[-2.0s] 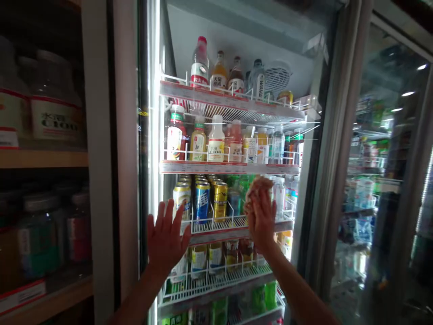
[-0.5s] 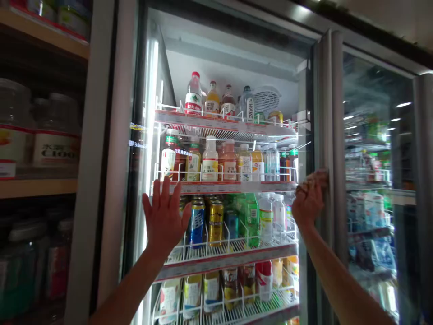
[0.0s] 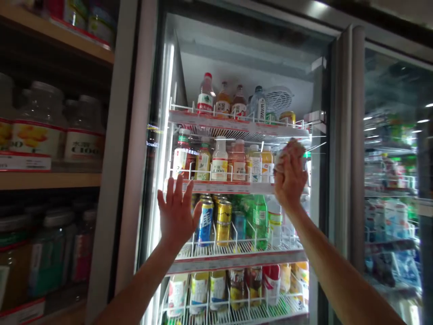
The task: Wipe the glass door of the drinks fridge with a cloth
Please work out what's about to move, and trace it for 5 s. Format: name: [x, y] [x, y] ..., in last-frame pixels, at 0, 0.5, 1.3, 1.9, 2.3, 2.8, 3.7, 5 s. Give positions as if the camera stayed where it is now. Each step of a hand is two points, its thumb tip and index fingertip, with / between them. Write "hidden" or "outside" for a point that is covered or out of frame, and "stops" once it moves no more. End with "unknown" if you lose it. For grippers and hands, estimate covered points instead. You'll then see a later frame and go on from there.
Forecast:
crumpled beige-brown cloth: [290, 154] [275, 142] [240, 111] [217, 78] [182, 110] [262, 110] [265, 143] [292, 146]
left hand: [200, 201]/[193, 180] [196, 155]/[188, 134] [195, 152]/[187, 133] [164, 139]/[152, 115] [154, 137]/[143, 115] [200, 142]/[192, 125] [207, 154]/[198, 134] [206, 175]/[201, 153]
right hand: [278, 175]/[281, 161] [275, 155]/[276, 141] [247, 127]/[243, 113] [199, 105]/[194, 91] [179, 140]/[168, 128] [254, 128]/[251, 115] [270, 158]/[266, 145] [273, 163]/[272, 150]

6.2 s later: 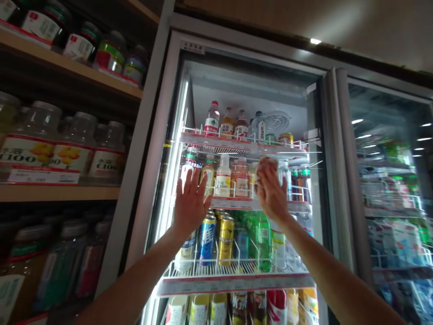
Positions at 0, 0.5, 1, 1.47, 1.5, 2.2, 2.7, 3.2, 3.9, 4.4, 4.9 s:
crumpled beige-brown cloth: [267, 170] [310, 168] [299, 167] [261, 156] [248, 160] [202, 144] [215, 180] [258, 201] [261, 180] [252, 154] [247, 140]
right hand: [258, 185]/[256, 171] [286, 175]/[290, 163] [283, 180]/[287, 167] [249, 173]/[251, 160] [243, 177]/[242, 163] [195, 173]/[189, 158] [205, 212]/[199, 195] [266, 211]/[263, 196] [288, 200]/[291, 181] [296, 194]/[301, 178] [305, 188]/[309, 172]

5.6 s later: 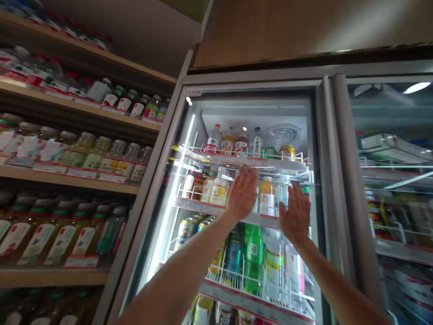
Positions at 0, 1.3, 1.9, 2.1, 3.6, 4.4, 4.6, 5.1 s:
crumpled beige-brown cloth: [248, 172] [233, 205] [165, 186] [206, 202] [221, 198] [229, 193] [214, 166] [230, 204]
left hand: [248, 190]/[250, 176] [224, 220]/[229, 205] [187, 203]/[186, 190] [202, 221]/[206, 206] [213, 211]/[221, 198] [219, 202]/[228, 192] [218, 192]/[224, 179] [220, 212]/[230, 201]
right hand: [281, 203]/[290, 186] [262, 207]/[273, 191] [260, 211]/[270, 196] [262, 212]/[271, 197] [266, 213]/[270, 198] stops

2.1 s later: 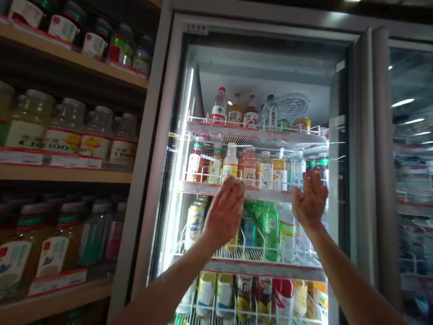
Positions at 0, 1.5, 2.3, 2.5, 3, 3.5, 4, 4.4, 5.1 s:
crumpled beige-brown cloth: [233, 185] [252, 178] [262, 172] [238, 140] [263, 184] [229, 136] [243, 156] [222, 168] [221, 159]
left hand: [231, 207]/[236, 189] [244, 194]/[253, 179] [248, 183]/[261, 171] [246, 172]/[254, 157] [252, 195]/[263, 181] [241, 172]/[246, 155] [236, 177]/[246, 160] [213, 180]/[222, 163] [223, 178]/[227, 159]

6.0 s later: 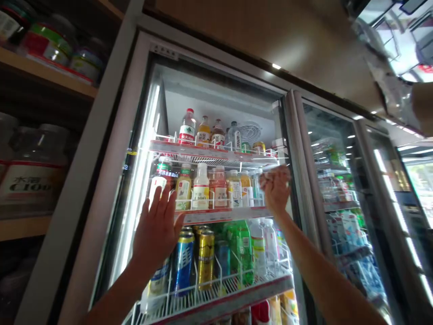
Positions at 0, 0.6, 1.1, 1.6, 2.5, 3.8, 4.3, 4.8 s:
crumpled beige-brown cloth: [274, 177] [233, 208] [265, 194] [248, 213] [268, 210] hidden [212, 140] [147, 193]
right hand: [269, 182]/[268, 168] [232, 218]/[225, 211] [263, 201]/[262, 188] [251, 227]/[248, 211] [263, 221]/[261, 206] unknown

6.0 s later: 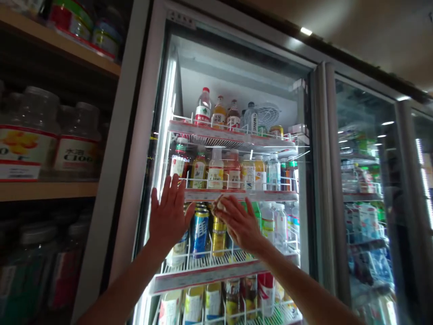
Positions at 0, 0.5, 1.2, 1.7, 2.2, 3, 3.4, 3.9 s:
crumpled beige-brown cloth: [221, 205] [264, 173] [278, 187] [309, 191] [266, 200] [223, 216] [177, 235] [185, 219]
right hand: [232, 205]/[223, 193] [258, 191]/[254, 178] [275, 197]/[270, 184] [299, 199]/[298, 186] [272, 211]/[268, 197] [226, 227]/[214, 215] [184, 239]/[167, 230] [191, 244]/[175, 234]

